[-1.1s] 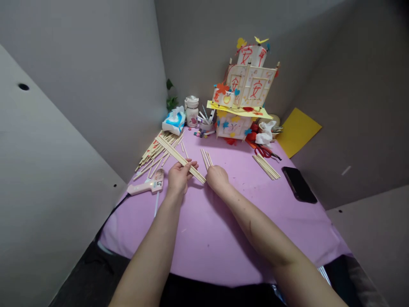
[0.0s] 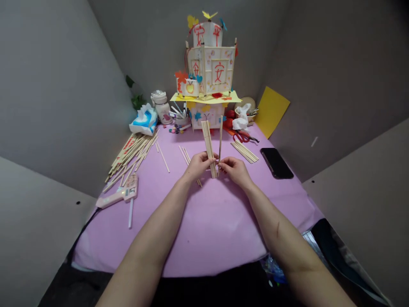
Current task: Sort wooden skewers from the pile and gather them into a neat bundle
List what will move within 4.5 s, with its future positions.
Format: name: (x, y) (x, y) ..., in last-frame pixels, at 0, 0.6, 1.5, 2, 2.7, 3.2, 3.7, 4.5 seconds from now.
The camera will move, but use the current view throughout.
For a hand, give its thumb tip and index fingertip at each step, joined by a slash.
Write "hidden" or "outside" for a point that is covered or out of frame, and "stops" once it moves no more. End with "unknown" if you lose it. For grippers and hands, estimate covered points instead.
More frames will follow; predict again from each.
bundle of wooden skewers: (210, 149) (215, 150) (215, 152) (215, 153) (220, 182) (218, 192) (219, 192) (221, 194)
left hand: (217, 160)/(218, 158) (219, 163)/(220, 159) (219, 164)/(220, 159) (220, 163)/(221, 162) (229, 187)/(229, 184) (225, 198)/(226, 195) (226, 199)/(226, 196) (228, 202)/(228, 199)
right hand: (219, 164)/(219, 166) (218, 168)/(218, 170) (217, 171)/(217, 173) (211, 151)/(206, 153) (215, 163)/(212, 169) (212, 176)/(210, 181) stops

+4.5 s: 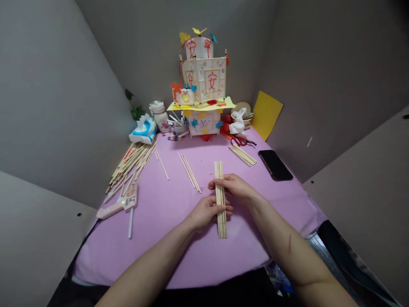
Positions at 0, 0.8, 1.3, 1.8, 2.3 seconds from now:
bundle of wooden skewers: (220, 199) (221, 197) (215, 159) (216, 164) (214, 165)
left hand: (227, 207)/(228, 204) (229, 198)/(231, 197) (223, 167)/(225, 165) (223, 172)/(226, 172) (224, 169)/(224, 170)
right hand: (214, 181)/(211, 186) (213, 181)/(212, 185) (207, 154)/(204, 157) (208, 164)/(201, 155) (206, 164)/(201, 160)

